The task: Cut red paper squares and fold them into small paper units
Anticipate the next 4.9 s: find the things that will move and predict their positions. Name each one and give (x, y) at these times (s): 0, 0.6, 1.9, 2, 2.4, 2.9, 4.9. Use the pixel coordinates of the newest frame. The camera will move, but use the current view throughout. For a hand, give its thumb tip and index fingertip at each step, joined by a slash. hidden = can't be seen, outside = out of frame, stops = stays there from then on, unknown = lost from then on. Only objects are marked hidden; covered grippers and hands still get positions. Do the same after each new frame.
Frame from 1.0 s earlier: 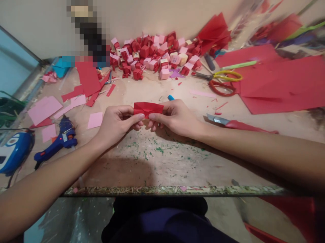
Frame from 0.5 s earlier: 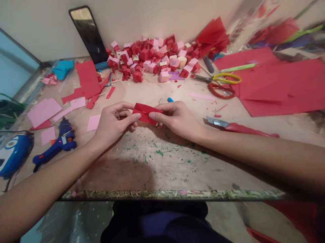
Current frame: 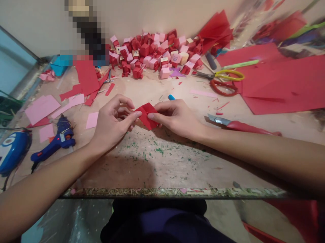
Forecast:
folded red paper: (147, 115) (146, 113) (146, 113) (146, 114) (145, 114) (146, 116) (144, 105)
left hand: (142, 113)/(134, 111) (145, 116)/(135, 113) (144, 113)/(134, 114) (145, 113)/(131, 115) (147, 112)/(123, 114) (140, 116)/(140, 109) unknown
right hand: (147, 115)/(148, 122) (147, 116)/(145, 118) (146, 113)/(148, 117) (146, 113)/(148, 117) (146, 111)/(157, 122) (147, 115)/(147, 120) (155, 107)/(155, 114)

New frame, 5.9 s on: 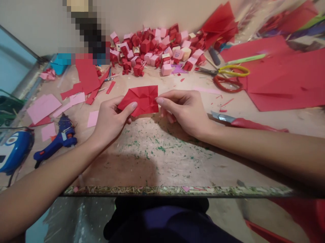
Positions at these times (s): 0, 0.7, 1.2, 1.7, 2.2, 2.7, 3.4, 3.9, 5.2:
folded red paper: (141, 101) (137, 98) (146, 101) (146, 105) (148, 112) (147, 115) (148, 113) (145, 111) (144, 112)
left hand: (139, 102)/(137, 111) (131, 96)/(129, 100) (142, 104)/(139, 105) (141, 106)/(140, 100) (143, 109)/(143, 106) (143, 109)/(143, 103) (143, 110)/(144, 107) (138, 103)/(134, 104) (136, 102)/(136, 107)
right hand: (155, 99)/(155, 105) (159, 100)/(165, 103) (155, 103)/(155, 104) (154, 105)/(156, 107) (152, 108)/(154, 111) (154, 109)/(146, 107) (151, 108)/(149, 112) (155, 105)/(153, 109) (154, 103)/(153, 110)

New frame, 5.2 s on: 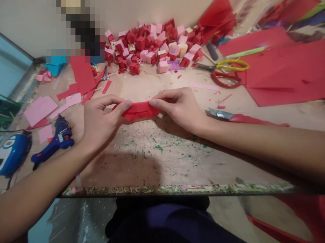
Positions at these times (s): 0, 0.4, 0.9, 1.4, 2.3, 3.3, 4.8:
folded red paper: (140, 111) (144, 114) (145, 118) (137, 97) (142, 114) (143, 116) (141, 113)
left hand: (131, 101)/(131, 106) (134, 107)/(134, 112) (140, 113)/(139, 118) (139, 105)/(132, 106) (136, 109)/(131, 103) (140, 112)/(142, 109) (134, 107)/(134, 112)
right hand: (149, 102)/(149, 108) (150, 101)/(152, 107) (144, 104)/(151, 112) (143, 114)/(145, 111) (145, 109)/(146, 109) (144, 112)/(140, 113) (146, 107)/(148, 113)

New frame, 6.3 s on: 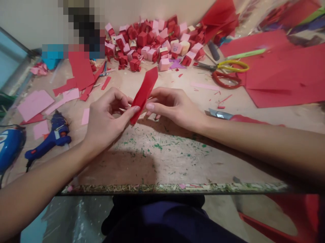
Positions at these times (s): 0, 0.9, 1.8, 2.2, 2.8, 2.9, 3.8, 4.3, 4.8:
folded red paper: (144, 95) (144, 106) (148, 112) (146, 118) (152, 122) (153, 121) (157, 124) (157, 123) (153, 125)
left hand: (140, 106)/(127, 109) (140, 105)/(133, 102) (145, 113)/(140, 110) (145, 113)/(138, 111) (144, 109)/(140, 109) (144, 110)/(141, 109) (151, 116)/(143, 112) (148, 115)/(141, 114) (147, 114)/(141, 113)
right hand: (142, 108)/(140, 104) (151, 108)/(139, 106) (147, 105)/(146, 111) (146, 110)/(140, 112) (144, 110)/(145, 114) (145, 108)/(148, 112) (144, 111)/(153, 118) (144, 112)/(146, 114) (145, 112)/(145, 113)

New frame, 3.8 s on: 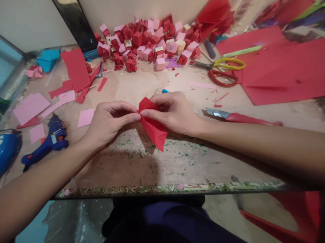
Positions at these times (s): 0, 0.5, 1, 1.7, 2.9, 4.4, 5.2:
folded red paper: (153, 124) (153, 123) (149, 125) (142, 120) (141, 120) (141, 126) (141, 121)
left hand: (147, 117)/(139, 113) (143, 116)/(137, 115) (143, 114)/(137, 113) (139, 110)/(132, 107) (142, 113)/(137, 110) (137, 113)/(134, 115) (133, 114)/(134, 116)
right hand: (140, 112)/(150, 119) (140, 113)/(142, 115) (140, 113)/(140, 114) (142, 109)/(141, 110) (141, 111)/(142, 109) (138, 112)/(136, 114) (145, 114)/(140, 118)

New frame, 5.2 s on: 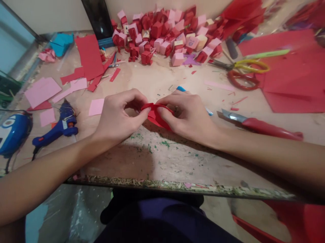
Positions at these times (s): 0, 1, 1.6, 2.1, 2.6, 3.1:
folded red paper: (155, 116) (157, 117) (155, 113) (156, 119) (161, 119) (154, 123)
left hand: (148, 108)/(149, 110) (147, 110)/(148, 111) (148, 105)/(150, 103) (149, 104)/(146, 106) (154, 107)/(153, 108) (149, 108)/(152, 107)
right hand: (159, 110)/(153, 113) (152, 115)/(157, 116) (151, 109)/(149, 105) (152, 104)/(154, 107) (156, 99)/(157, 102) (151, 107)/(152, 109)

